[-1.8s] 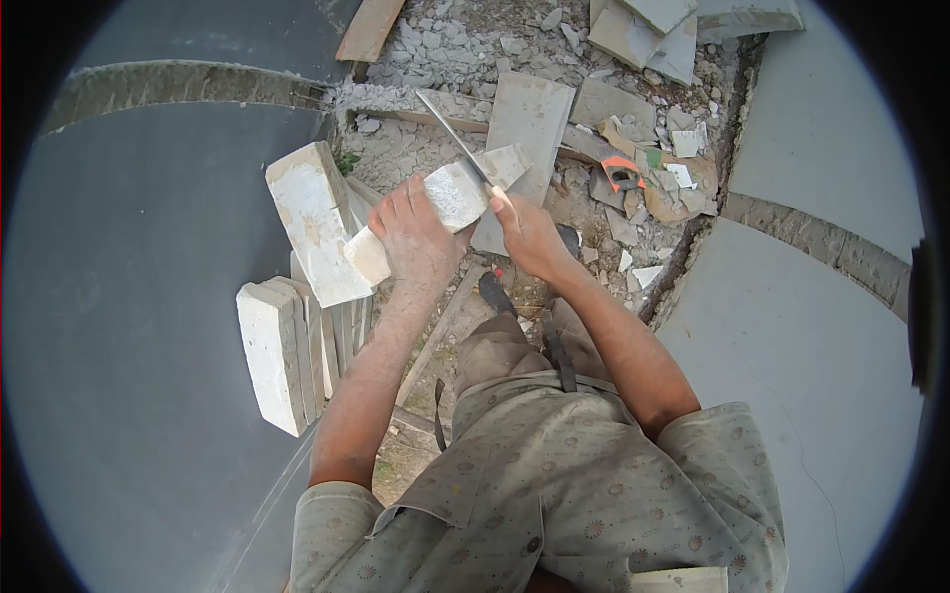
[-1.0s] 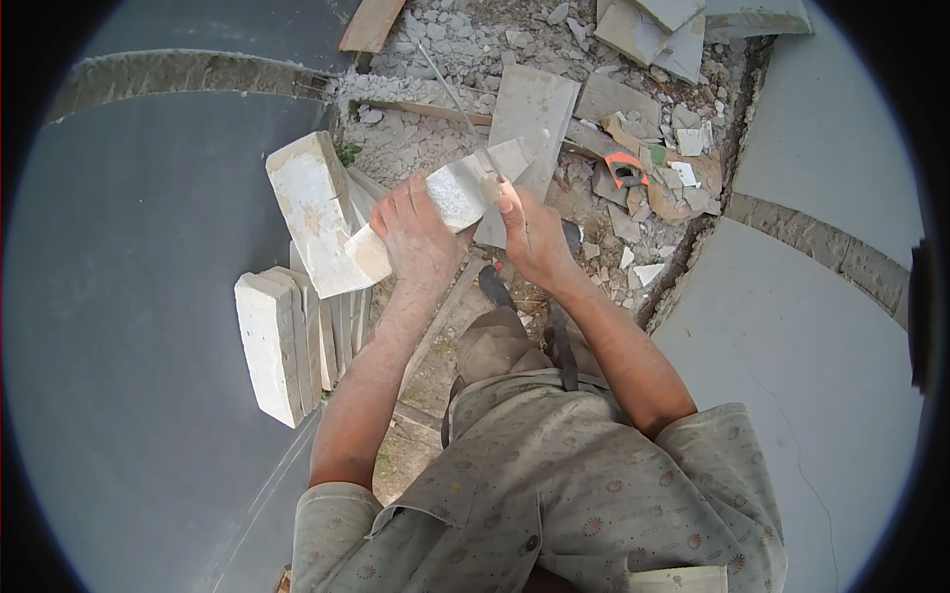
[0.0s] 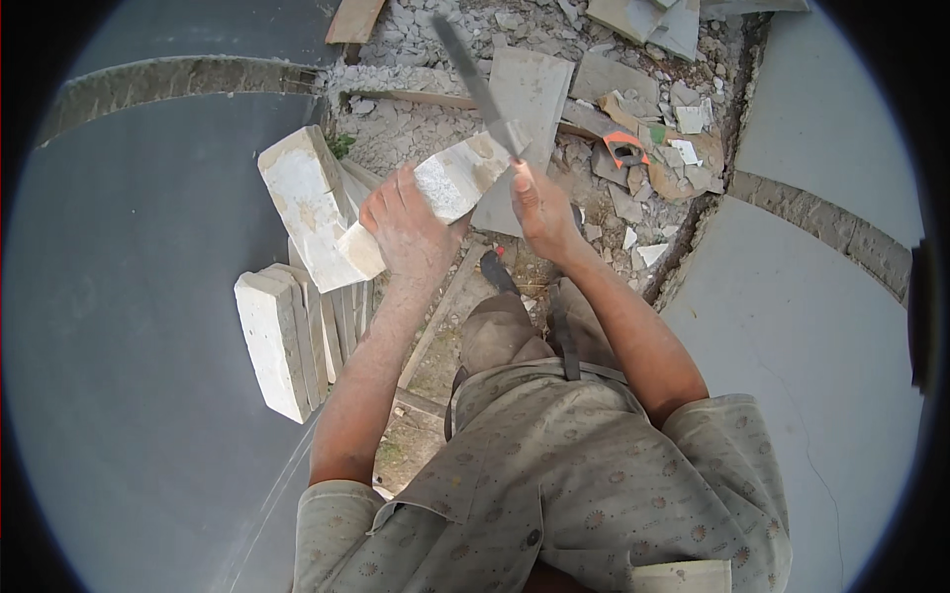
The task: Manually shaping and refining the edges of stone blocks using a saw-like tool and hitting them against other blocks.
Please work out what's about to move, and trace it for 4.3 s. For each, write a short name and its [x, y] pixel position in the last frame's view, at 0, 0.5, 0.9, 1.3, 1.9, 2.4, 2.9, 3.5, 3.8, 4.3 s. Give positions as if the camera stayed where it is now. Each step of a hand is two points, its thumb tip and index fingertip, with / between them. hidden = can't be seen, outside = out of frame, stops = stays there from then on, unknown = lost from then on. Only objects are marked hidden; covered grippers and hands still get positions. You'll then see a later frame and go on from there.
cleaver with wooden handle: [485, 101] [460, 127] [480, 87] [502, 83] [472, 131] [484, 127] [471, 121] [507, 118] [493, 150] [483, 143]
white stone block with tan patches: [435, 193] [434, 187] [431, 187] [432, 183] [428, 182] [430, 174] [434, 182] stops
left hand: [463, 212]/[414, 162] [460, 207]/[409, 159] [458, 202]/[405, 153] [453, 204]/[400, 156] [452, 202]/[400, 153] [450, 195]/[397, 147] [457, 202]/[403, 155] stops
right hand: [515, 168]/[506, 174] [507, 171]/[507, 183] [509, 164]/[504, 172] [516, 155]/[517, 178] [508, 159]/[512, 174] [515, 206]/[512, 205] [502, 217]/[504, 215] [529, 211]/[518, 224] [523, 210]/[521, 220] [525, 204]/[515, 202]

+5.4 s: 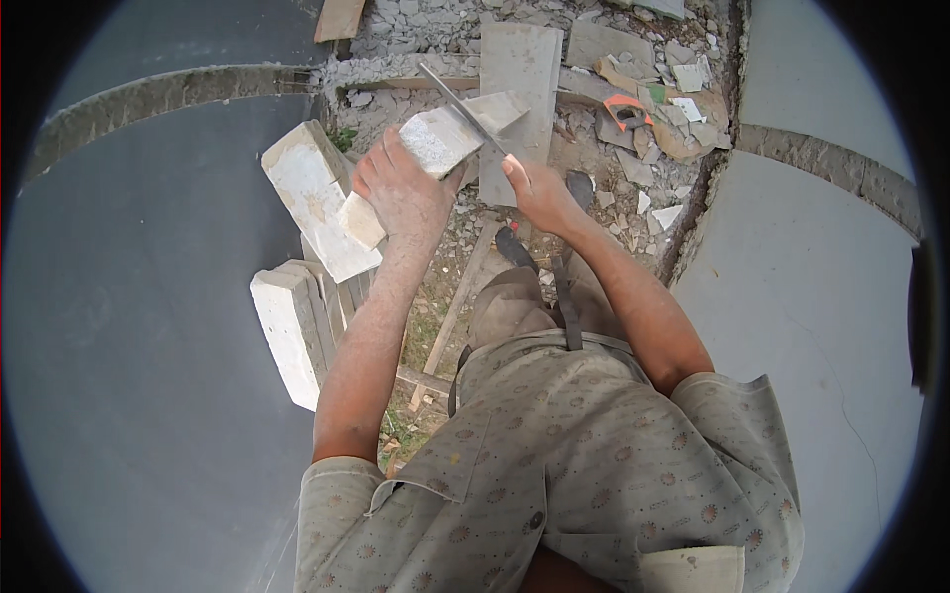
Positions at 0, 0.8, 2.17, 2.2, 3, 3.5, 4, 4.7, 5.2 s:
cleaver with wooden handle: [468, 116] [475, 86] [541, 95] [540, 94] [496, 80] [512, 83] [508, 71] [500, 72] [526, 65]
white stone block with tan patches: [433, 151] [434, 146] [443, 130] [442, 129] [410, 94] [407, 94] stops
left hand: [457, 167]/[394, 127] [454, 166]/[391, 124] [441, 163]/[384, 118] [438, 161]/[382, 115] [387, 107]/[320, 75] [373, 103]/[313, 70] [372, 108]/[312, 73] [362, 109]/[304, 75] [357, 109]/[302, 76]
right hand: [509, 156]/[505, 157] [508, 149]/[508, 153] [556, 133]/[556, 135] [557, 134]/[559, 134] [521, 106]/[525, 107] [526, 111]/[532, 113] [525, 100]/[530, 104] [521, 95]/[522, 100] [527, 98]/[532, 110]

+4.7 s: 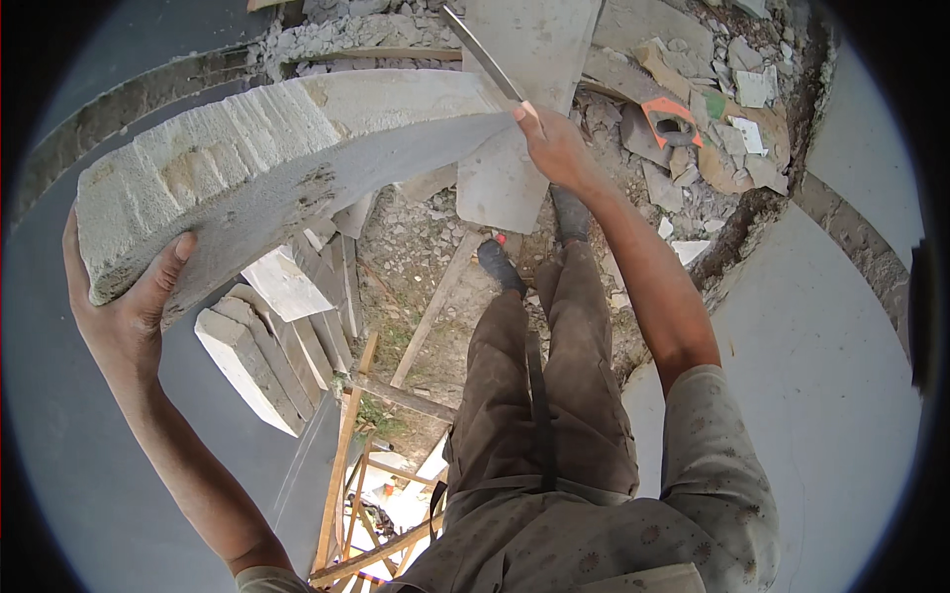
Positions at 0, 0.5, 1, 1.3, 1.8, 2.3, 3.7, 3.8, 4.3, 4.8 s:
cleaver with wooden handle: [487, 62] [535, 49] [555, 55] [515, 64] [509, 73] [501, 51] [515, 64] [512, 73] [518, 76] [526, 59]
left hand: [191, 240]/[104, 192] [185, 239]/[104, 192] [174, 240]/[107, 198] [174, 242]/[105, 197] [167, 245]/[104, 206] [173, 240]/[102, 200] [163, 251]/[101, 216] [162, 252]/[109, 219] [143, 250]/[104, 228] [142, 247]/[103, 224]
right hand: [519, 109]/[522, 111] [531, 109]/[538, 122] [541, 109]/[537, 121] [539, 113]/[536, 125] [541, 99]/[540, 126] [529, 105]/[530, 124] [533, 122]/[542, 120] [535, 121]/[545, 118] stops

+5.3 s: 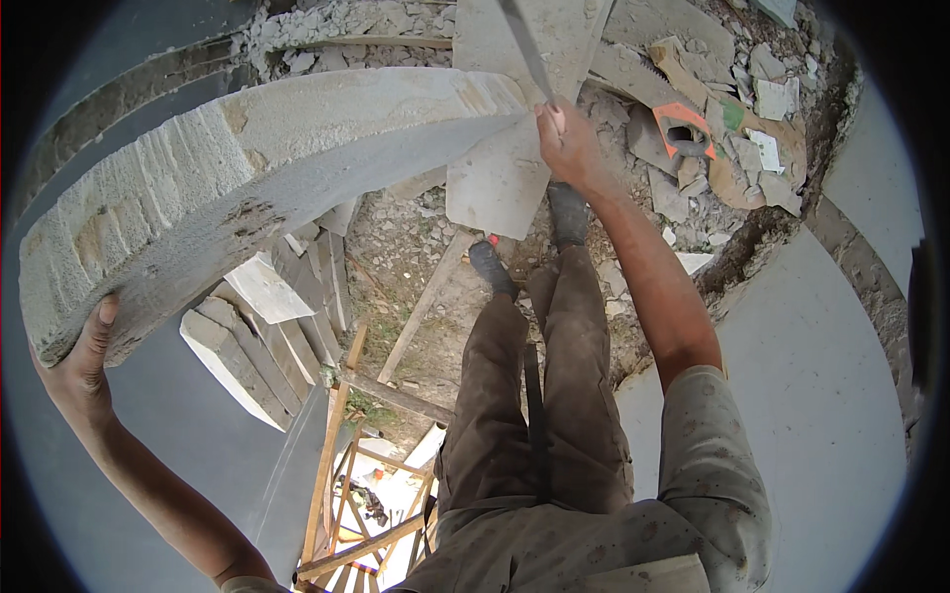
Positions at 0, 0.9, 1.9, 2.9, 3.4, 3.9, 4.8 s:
cleaver with wooden handle: [530, 53] [502, 74] [530, 94] [624, 179] [383, 275] [146, 316] [192, 271]
white stone block with tan patches: [235, 181] [238, 188] [246, 192] [226, 558] [268, 430] [220, 410] [223, 389]
left hand: [111, 305]/[64, 264] [109, 310]/[65, 275] [134, 309]/[56, 256] [280, 560]/[190, 504] [216, 524]/[193, 489] [227, 456]/[230, 442] [239, 415]/[240, 403]
right hand: [539, 118]/[545, 120] [538, 119]/[545, 127] [550, 155]/[557, 161] [551, 198]/[549, 191] [356, 269]/[351, 254] [153, 327]/[159, 314] [227, 313]/[233, 306]

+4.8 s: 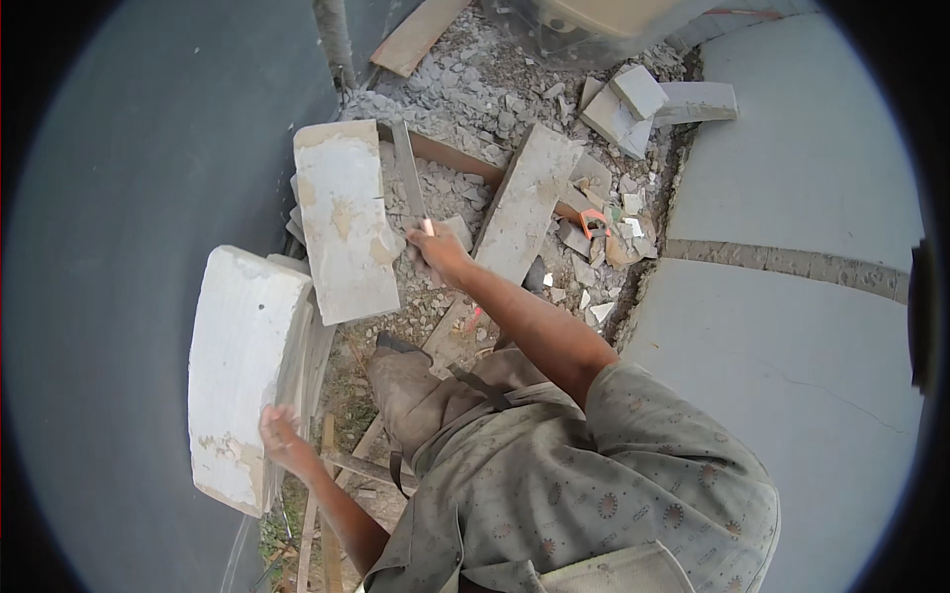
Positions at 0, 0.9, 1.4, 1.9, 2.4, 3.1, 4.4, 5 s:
cleaver with wooden handle: [410, 178] [573, 248] [582, 242] [577, 245] [594, 240] [619, 215] [540, 145] [556, 140]
gray stone block: [527, 205] [532, 194] [517, 209] [508, 221] [537, 287] [564, 195] [513, 169] [509, 171]
left hand: [274, 418]/[269, 409] [561, 146]/[551, 123] [529, 167]/[512, 137] [520, 188]/[513, 167] [576, 272]/[573, 242] [610, 202]/[593, 157] [532, 94]/[517, 86] [524, 91]/[510, 84]
right hand: [409, 230]/[405, 232] [571, 260]/[563, 265] [578, 253]/[571, 257] [571, 258]/[566, 261] [587, 253]/[583, 255] [629, 242]/[622, 243] [568, 181]/[565, 179] [568, 172]/[563, 172]

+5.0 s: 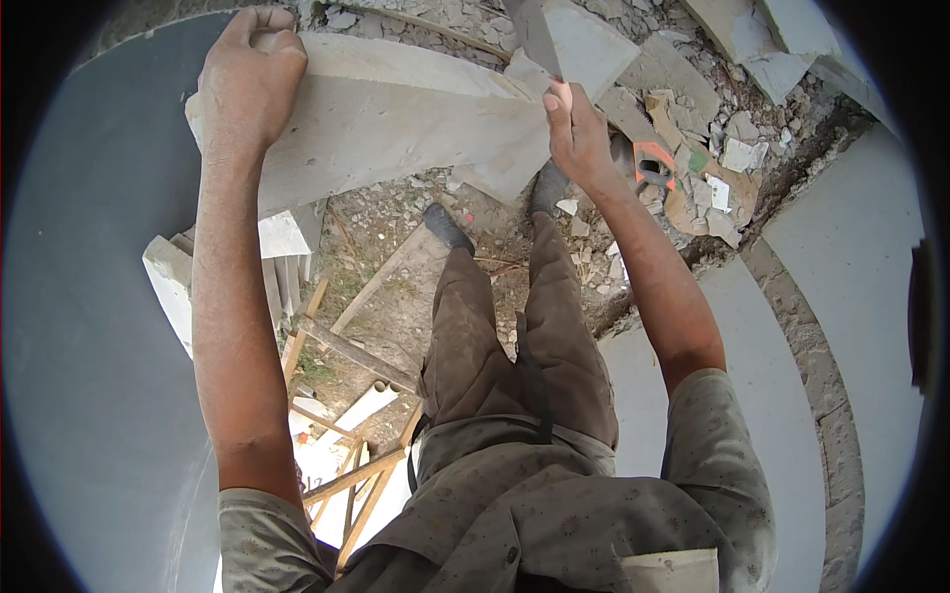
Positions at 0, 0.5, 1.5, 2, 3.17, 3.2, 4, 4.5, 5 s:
cleaver with wooden handle: [537, 40] [509, 33] [520, 30] [507, 76] [505, 69] [508, 79] [511, 62] [519, 97] [544, 79]
left hand: [283, 37]/[280, 21] [286, 34]/[289, 12] [301, 58]/[300, 34] [308, 59]/[308, 35] [292, 47]/[297, 23] [293, 48]/[296, 24] [286, 39]/[281, 16] [279, 33]/[276, 14] [275, 34]/[270, 16]
right hand: [542, 108]/[547, 100] [532, 100]/[535, 91] [548, 87]/[549, 89] [545, 111]/[550, 107] [542, 118]/[550, 126] [544, 115]/[550, 123] [540, 120]/[545, 123] [538, 139]/[548, 141] [561, 120]/[565, 127]

